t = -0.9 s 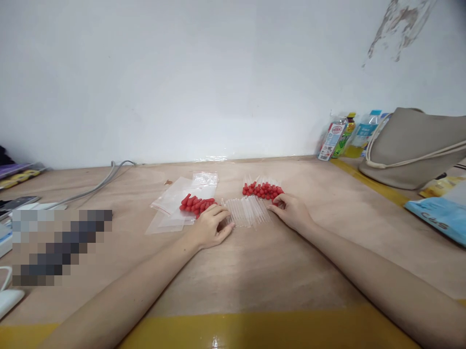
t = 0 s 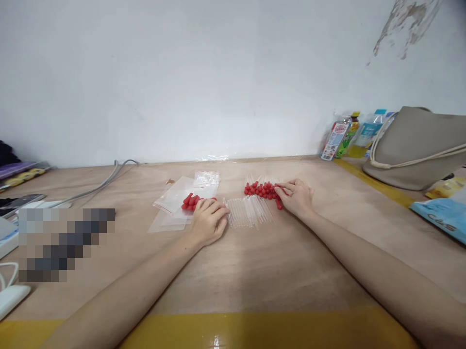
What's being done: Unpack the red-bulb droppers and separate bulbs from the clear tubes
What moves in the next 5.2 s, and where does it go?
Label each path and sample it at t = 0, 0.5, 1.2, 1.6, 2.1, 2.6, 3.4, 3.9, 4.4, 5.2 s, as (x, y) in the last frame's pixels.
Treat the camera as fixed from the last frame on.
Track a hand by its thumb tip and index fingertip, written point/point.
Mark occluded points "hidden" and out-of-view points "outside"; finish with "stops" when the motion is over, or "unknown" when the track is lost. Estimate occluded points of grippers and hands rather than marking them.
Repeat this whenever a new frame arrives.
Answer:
red dropper bulb: (281, 188) (250, 207) (249, 217) (249, 222) (251, 225) (271, 201) (277, 202) (273, 206) stops
clear dropper tube: hidden (235, 201) (239, 216) (239, 221) (240, 224) (231, 212) (231, 214) hidden hidden hidden
left hand: (225, 214)/(230, 213) (226, 210)/(232, 197) (236, 219)/(241, 214) (234, 222)/(239, 222) (233, 224)/(240, 226) (221, 215)/(227, 211) (231, 215)/(235, 211) (238, 231)/(242, 214) (228, 225)/(237, 217) (228, 224)/(236, 217)
right hand: (278, 186)/(277, 185) (261, 209)/(252, 206) (247, 220)/(245, 217) (249, 225)/(246, 221) (256, 225)/(248, 221) (272, 205)/(267, 198) (277, 202)/(277, 201) (284, 189)/(285, 191) (292, 182)/(294, 180) (278, 178)/(283, 186)

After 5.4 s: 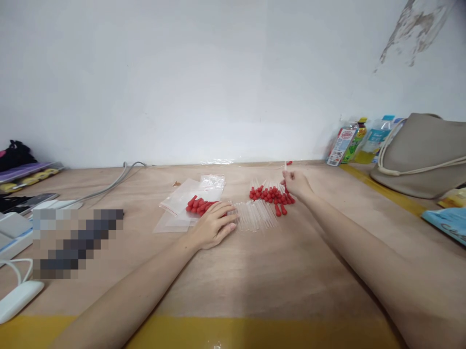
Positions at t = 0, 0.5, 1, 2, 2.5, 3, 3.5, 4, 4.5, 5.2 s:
red dropper bulb: (292, 175) (258, 225) (257, 226) (256, 232) (277, 209) (289, 203) hidden hidden hidden hidden
clear dropper tube: (285, 168) (248, 225) (248, 225) (247, 231) (232, 211) (232, 215) (234, 221) hidden hidden hidden
red dropper bulb: (290, 163) (297, 190) (297, 190) (297, 190) (297, 190) (297, 190) (297, 190) (301, 187) (304, 181) (259, 220)
clear dropper tube: (278, 172) (287, 184) (287, 184) (287, 184) (287, 184) (287, 184) (287, 184) (287, 176) (288, 169) (247, 220)
left hand: (233, 226)/(241, 218) (243, 228)/(248, 223) (245, 227)/(249, 221) (244, 235)/(249, 234) (225, 216)/(232, 208) (230, 212)/(235, 214) (239, 224)/(244, 217) (240, 233)/(244, 214) (235, 223)/(239, 207) (241, 222)/(246, 219)
right hand: (283, 173)/(283, 181) (254, 227)/(255, 226) (253, 227)/(253, 224) (257, 232)/(254, 232) (278, 206)/(272, 202) (288, 203)/(290, 202) (292, 194)/(293, 195) (295, 188)/(298, 187) (303, 184)/(301, 181) (258, 224)/(255, 217)

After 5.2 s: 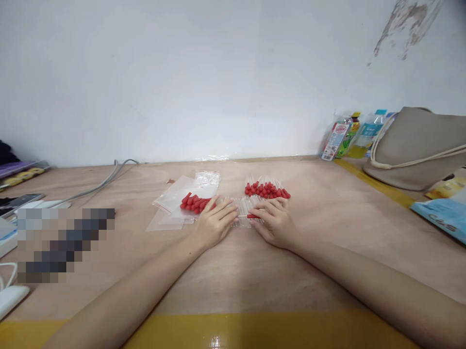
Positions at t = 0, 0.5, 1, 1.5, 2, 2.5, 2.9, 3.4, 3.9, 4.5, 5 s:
red dropper bulb: (253, 216) (249, 222) (251, 224) (277, 201) (289, 199) (285, 204) (285, 206) (285, 206) hidden hidden hidden
clear dropper tube: (241, 216) (241, 221) (242, 223) (229, 206) (224, 211) hidden hidden hidden hidden hidden hidden
red dropper bulb: hidden hidden hidden hidden hidden hidden (288, 188) (285, 187) (251, 216) (247, 220) (247, 226)
left hand: (235, 219)/(241, 215) (236, 223)/(242, 219) (235, 226)/(241, 221) (219, 212)/(226, 204) (220, 209)/(226, 210) (233, 228)/(233, 210) (233, 228)/(233, 204) (232, 226)/(233, 205) (229, 213)/(233, 198) (237, 221)/(242, 217) (235, 226)/(240, 223)
right hand: (252, 220)/(249, 213) (249, 223)/(244, 219) (254, 226)/(247, 222) (281, 201)/(276, 195) (287, 202)/(287, 202) (286, 198)/(284, 200) (276, 189)/(285, 195) (280, 185)/(283, 193) (253, 214)/(256, 217) (244, 222)/(240, 212) (248, 226)/(241, 222)

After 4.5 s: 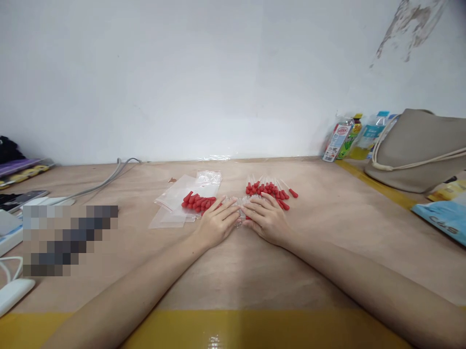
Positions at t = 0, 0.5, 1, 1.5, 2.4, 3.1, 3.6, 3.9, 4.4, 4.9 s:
red dropper bulb: (248, 219) (248, 225) (271, 207) (292, 192) (290, 207) hidden hidden hidden hidden hidden
clear dropper tube: (240, 218) (240, 223) (230, 210) (229, 198) (230, 208) hidden hidden hidden hidden hidden
red dropper bulb: (293, 193) (293, 193) (293, 193) (297, 192) (301, 190) (254, 211) (250, 219) (250, 222) (253, 222) (285, 194)
clear dropper tube: (284, 184) (284, 184) (284, 184) (286, 185) (289, 185) (239, 212) (241, 219) (241, 221) (242, 222) (235, 209)
left hand: (238, 219)/(242, 216) (235, 224)/(241, 222) (226, 215)/(231, 211) (223, 205)/(230, 197) (230, 210)/(233, 205) (235, 214)/(240, 205) (238, 219)/(244, 216) (238, 221)/(243, 220) (237, 223)/(244, 220) (227, 213)/(234, 206)
right hand: (245, 221)/(241, 211) (249, 225)/(242, 221) (270, 209)/(264, 204) (295, 194)/(294, 193) (291, 189)/(297, 193) (253, 212)/(257, 212) (248, 220)/(246, 217) (251, 223)/(246, 219) (255, 225)/(249, 221) (285, 192)/(281, 188)

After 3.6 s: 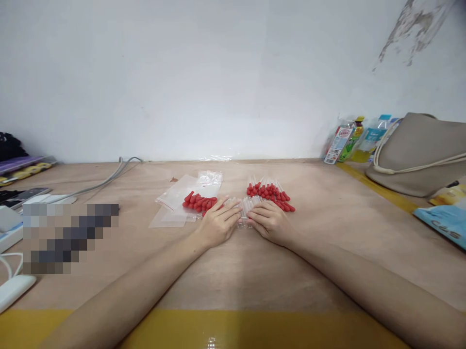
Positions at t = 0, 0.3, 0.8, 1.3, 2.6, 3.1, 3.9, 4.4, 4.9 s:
red dropper bulb: (250, 220) (251, 223) (253, 223) (285, 196) (293, 200) (291, 205) hidden hidden hidden
clear dropper tube: (242, 219) (242, 222) (243, 222) (236, 209) (235, 212) hidden hidden hidden hidden
red dropper bulb: hidden hidden hidden hidden hidden hidden (252, 212) (250, 221) (254, 226)
clear dropper tube: hidden hidden hidden hidden hidden hidden (239, 213) (243, 220) (245, 223)
left hand: (239, 219)/(244, 217) (238, 222)/(243, 220) (238, 224)/(244, 221) (227, 214)/(235, 207) (236, 219)/(237, 218) (236, 219)/(238, 218) (237, 216)/(242, 209) (241, 222)/(244, 220) (239, 226)/(244, 224)
right hand: (249, 221)/(246, 217) (251, 224)/(246, 220) (255, 225)/(249, 221) (285, 194)/(282, 189) (292, 198)/(291, 201) (284, 194)/(289, 200) (258, 213)/(258, 212) (251, 221)/(248, 219) (257, 224)/(250, 224)

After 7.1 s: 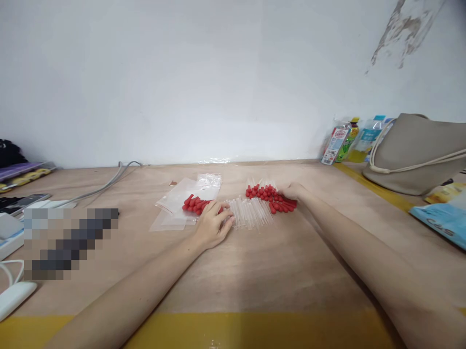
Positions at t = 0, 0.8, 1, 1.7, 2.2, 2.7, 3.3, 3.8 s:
red dropper bulb: (281, 193) (261, 209) (257, 216) (250, 225) (252, 229) (272, 209) (289, 191) (290, 200)
clear dropper tube: hidden (248, 208) (246, 215) (244, 224) (245, 228) (236, 213) (236, 205) (235, 213)
left hand: (233, 218)/(233, 217) (237, 217)/(244, 203) (238, 216)/(243, 211) (244, 227)/(248, 224) (239, 231)/(246, 229) (227, 216)/(232, 211) (234, 209)/(240, 209) (243, 230)/(242, 206)
right hand: (277, 194)/(282, 196) (260, 208)/(265, 211) (257, 215)/(261, 217) (252, 228)/(246, 223) (255, 231)/(247, 226) (272, 204)/(267, 196) (289, 190)/(290, 190) (286, 194)/(284, 195)

